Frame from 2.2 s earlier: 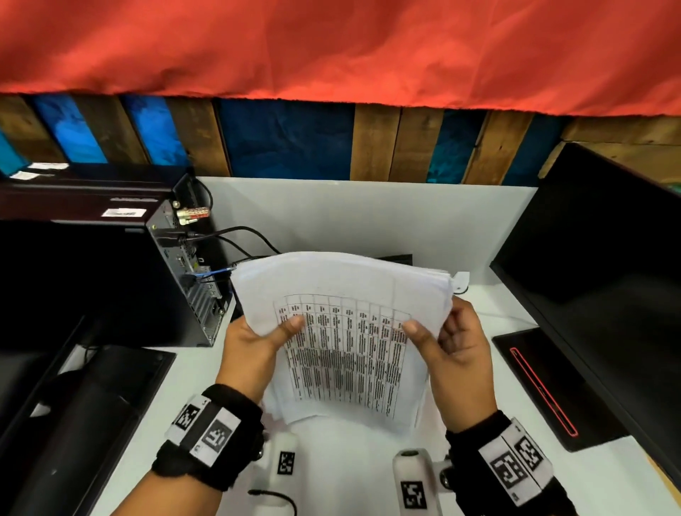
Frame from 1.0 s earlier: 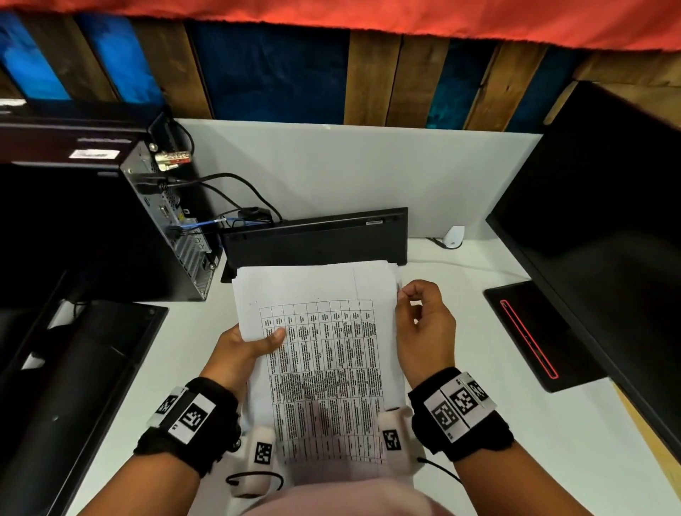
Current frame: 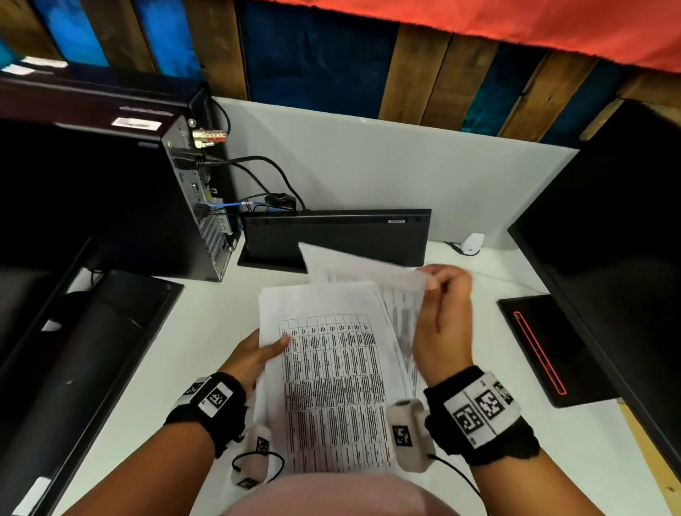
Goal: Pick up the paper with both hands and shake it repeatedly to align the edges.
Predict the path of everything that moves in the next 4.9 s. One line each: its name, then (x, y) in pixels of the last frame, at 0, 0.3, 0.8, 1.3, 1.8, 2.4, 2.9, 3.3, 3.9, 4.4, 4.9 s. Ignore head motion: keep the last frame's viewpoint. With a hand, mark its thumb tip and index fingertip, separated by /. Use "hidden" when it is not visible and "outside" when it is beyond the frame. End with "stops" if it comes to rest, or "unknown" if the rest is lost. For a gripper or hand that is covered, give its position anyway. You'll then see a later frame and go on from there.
stack of printed white papers: (332, 381) (330, 387) (333, 392) (329, 392) (307, 386) (364, 343) (381, 299) (381, 292) (387, 280) (387, 269) (378, 275)
single printed white sheet: (388, 298) (394, 298) (403, 311) (412, 313) (393, 329) (369, 335) hidden hidden hidden hidden hidden
left hand: (296, 335)/(292, 325) (295, 352)/(282, 337) (291, 383)/(284, 352) (287, 387)/(284, 358) (294, 353)/(275, 351) (320, 340)/(322, 300) (345, 275)/(315, 243) (326, 225)/(327, 225) (369, 257)/(330, 216) (368, 268)/(337, 219) (335, 279)/(334, 259)
right hand: (434, 278)/(430, 280) (385, 326)/(407, 307) (411, 358)/(437, 335) (430, 340)/(436, 339) (443, 322)/(456, 321) (389, 346)/(405, 329) (432, 284)/(516, 241) (420, 277)/(450, 241) (428, 271)/(494, 233) (413, 271)/(461, 237) (433, 271)/(437, 253)

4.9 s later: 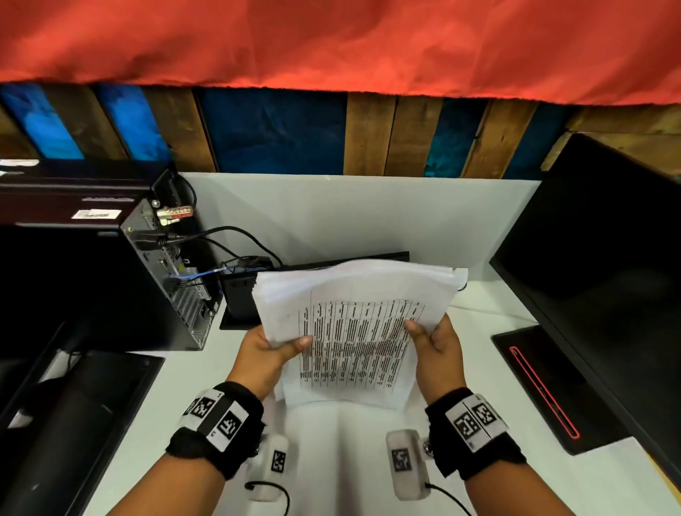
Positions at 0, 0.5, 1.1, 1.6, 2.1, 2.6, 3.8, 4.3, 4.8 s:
stack of printed white papers: (353, 333) (342, 346) (335, 338) (349, 330) (348, 332) (345, 350) (340, 347) (344, 363) (343, 333)
left hand: (309, 343)/(307, 321) (294, 303)/(275, 288) (287, 296)/(274, 280) (329, 328)/(287, 285) (310, 335)/(302, 307) (293, 338)/(291, 316) (275, 359)/(282, 334) (289, 366)/(276, 342) (272, 336)/(260, 302)
right hand: (409, 323)/(412, 304) (396, 323)/(410, 287) (371, 329)/(409, 283) (390, 321)/(434, 273) (397, 327)/(398, 307) (393, 347)/(399, 320) (389, 360)/(390, 338) (383, 374)/(397, 340) (390, 340)/(404, 308)

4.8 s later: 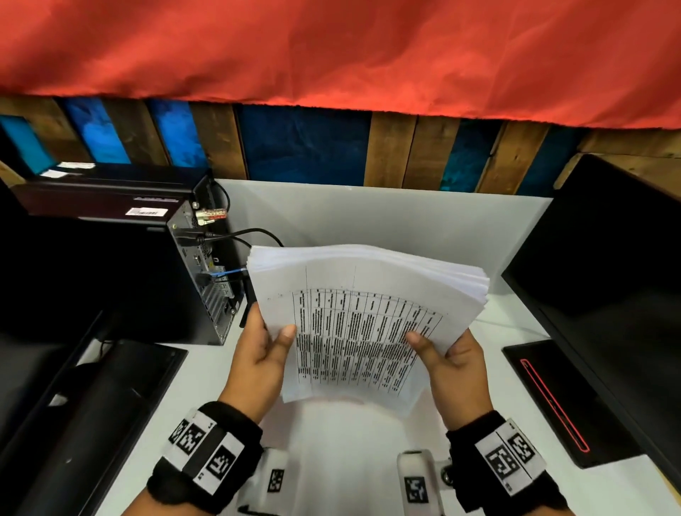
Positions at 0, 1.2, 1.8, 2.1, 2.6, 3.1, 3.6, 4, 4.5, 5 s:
stack of printed white papers: (362, 328) (346, 342) (347, 343) (344, 342) (349, 339) (354, 336) (354, 328) (363, 330) (356, 331) (355, 355)
left hand: (297, 327)/(288, 295) (299, 322)/(288, 287) (307, 322)/(277, 282) (308, 326)/(250, 272) (318, 333)/(270, 279) (316, 334)/(289, 291) (325, 341)/(297, 301) (330, 358)/(304, 320) (300, 342)/(297, 312) (317, 365)/(308, 337)
right hand: (405, 336)/(419, 308) (387, 341)/(419, 296) (389, 339)/(413, 298) (385, 333)/(412, 292) (381, 328)/(418, 289) (385, 321)/(451, 280) (386, 334)/(414, 305) (389, 332)/(418, 311) (404, 338)/(411, 321) (388, 361)/(421, 383)

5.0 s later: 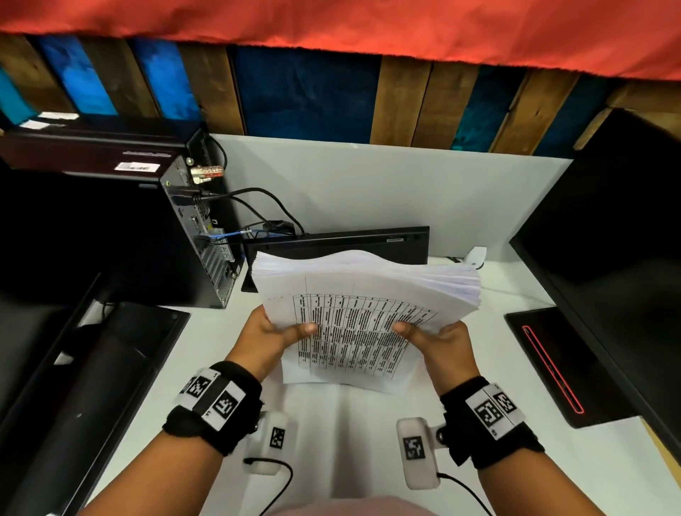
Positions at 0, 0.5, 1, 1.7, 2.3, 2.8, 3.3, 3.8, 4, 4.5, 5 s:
stack of printed white papers: (360, 319) (357, 324) (353, 314) (358, 307) (360, 324) (356, 317) (349, 339) (349, 344) (349, 343) (347, 346) (358, 318)
left hand: (321, 329)/(311, 301) (318, 323)/(309, 288) (316, 316)/(305, 288) (299, 314)/(268, 280) (310, 291)/(311, 275) (277, 311)/(275, 290) (291, 346)/(283, 324) (292, 352)/(283, 320) (292, 353)/(285, 320) (295, 354)/(287, 323) (289, 325)/(291, 311)
right hand: (394, 325)/(428, 348) (396, 321)/(408, 292) (400, 312)/(409, 290) (408, 329)/(411, 309) (413, 311)/(423, 296) (428, 324)/(439, 307) (413, 343)/(425, 327) (431, 336)/(448, 303) (420, 339)/(438, 304) (422, 340)/(452, 300) (436, 326)/(452, 327)

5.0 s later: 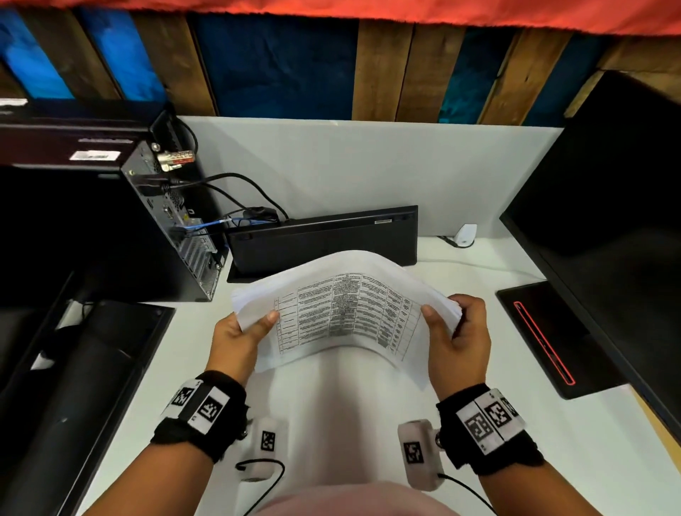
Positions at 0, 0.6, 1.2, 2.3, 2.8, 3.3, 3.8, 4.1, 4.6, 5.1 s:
stack of printed white papers: (346, 305) (340, 310) (338, 337) (343, 307) (345, 310) (342, 326) (327, 319) (327, 282) (355, 301) (353, 308)
left hand: (275, 317)/(276, 302) (294, 347)/(283, 325) (277, 344)/(270, 315) (273, 308)/(269, 296) (291, 331)/(285, 319) (290, 330)/(278, 316) (274, 321)/(229, 300) (292, 299)/(293, 288) (297, 290)/(286, 264) (301, 274)/(272, 232)
right hand: (426, 310)/(443, 310) (387, 351)/(400, 336) (411, 345)/(420, 322) (415, 317)/(425, 303) (402, 334)/(409, 327) (416, 324)/(421, 302) (371, 286)/(348, 278) (399, 294)/(399, 274) (408, 293)/(433, 263) (407, 279)/(443, 239)

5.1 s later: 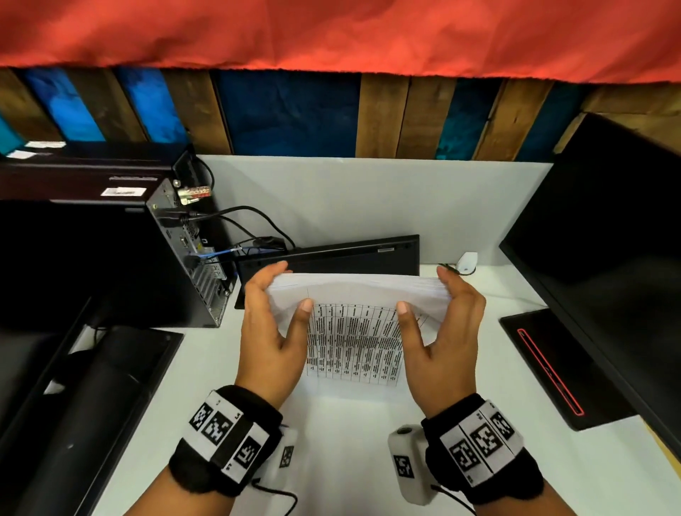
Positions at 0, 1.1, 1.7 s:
stack of printed white papers: (356, 332) (381, 311) (458, 403)
left hand: (307, 300)/(282, 261) (327, 340)/(319, 327) (412, 403)/(407, 409)
right hand: (407, 305)/(440, 267) (443, 349)/(439, 327) (509, 405)/(519, 398)

